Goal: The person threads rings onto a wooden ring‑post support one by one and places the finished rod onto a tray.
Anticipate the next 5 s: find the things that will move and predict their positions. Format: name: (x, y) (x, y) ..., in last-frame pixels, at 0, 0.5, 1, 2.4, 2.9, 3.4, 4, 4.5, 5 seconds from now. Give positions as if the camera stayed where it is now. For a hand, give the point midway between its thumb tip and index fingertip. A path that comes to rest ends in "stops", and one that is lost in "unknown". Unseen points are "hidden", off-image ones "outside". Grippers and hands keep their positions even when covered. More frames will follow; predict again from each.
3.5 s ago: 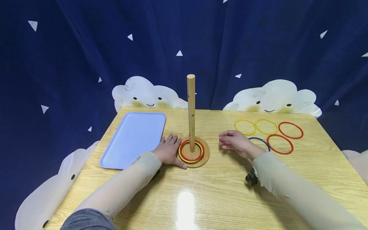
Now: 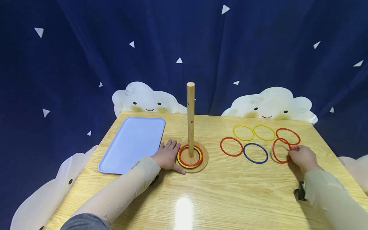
red plastic ring: hidden (271, 132) (242, 97) (193, 119) (194, 141) (193, 149) (191, 152) stops

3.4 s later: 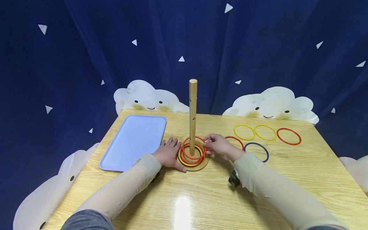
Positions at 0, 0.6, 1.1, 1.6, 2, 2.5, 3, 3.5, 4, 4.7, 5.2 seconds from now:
blue plastic ring: (256, 153) (256, 153) (256, 153) (256, 153) (256, 153) (256, 153) (256, 153) (256, 153) (257, 151) (268, 150) (249, 123)
right hand: (205, 142) (203, 145) (203, 145) (222, 131) (248, 128) (266, 135) (269, 141) (266, 145) (269, 149) (274, 146) (260, 122)

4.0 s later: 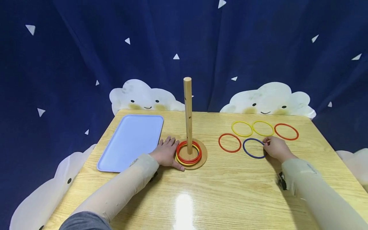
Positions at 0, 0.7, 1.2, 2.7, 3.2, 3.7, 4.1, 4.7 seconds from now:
blue plastic ring: (255, 148) (265, 147) (246, 120) (187, 97) (186, 111) (188, 133) (191, 144) (190, 149)
right hand: (266, 145) (271, 143) (257, 119) (203, 94) (200, 107) (200, 128) (201, 137) (202, 143)

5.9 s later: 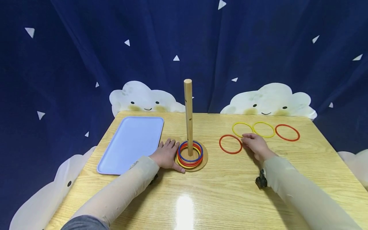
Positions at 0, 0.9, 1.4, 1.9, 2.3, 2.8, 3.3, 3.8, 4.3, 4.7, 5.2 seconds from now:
red plastic ring: (231, 144) (230, 141) (220, 113) (216, 80) (196, 86) (189, 120) (191, 140) (192, 149) (192, 150) stops
right hand: (243, 137) (238, 136) (232, 111) (228, 82) (211, 85) (201, 115) (202, 134) (201, 143) (201, 145) (201, 146) (216, 123)

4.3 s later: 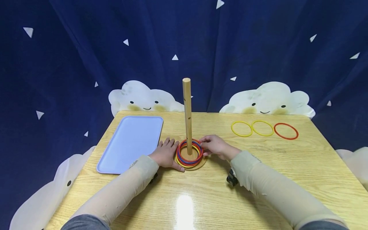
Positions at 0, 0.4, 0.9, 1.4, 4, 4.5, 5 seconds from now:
red plastic ring: (286, 131) (286, 131) (286, 131) (286, 131) hidden hidden (270, 132)
right hand: (200, 144) (200, 145) (215, 122) (247, 109) unknown

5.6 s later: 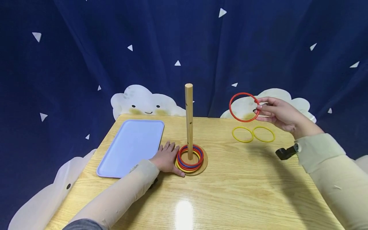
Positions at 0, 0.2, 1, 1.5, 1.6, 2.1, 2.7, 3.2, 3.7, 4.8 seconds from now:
red plastic ring: (244, 107) (235, 101) (205, 88) (191, 114) (191, 120) (191, 145) (191, 153) stops
right hand: (258, 105) (250, 98) (220, 88) (205, 109) (204, 115) (202, 139) (202, 147) (201, 149) (209, 140) (266, 118)

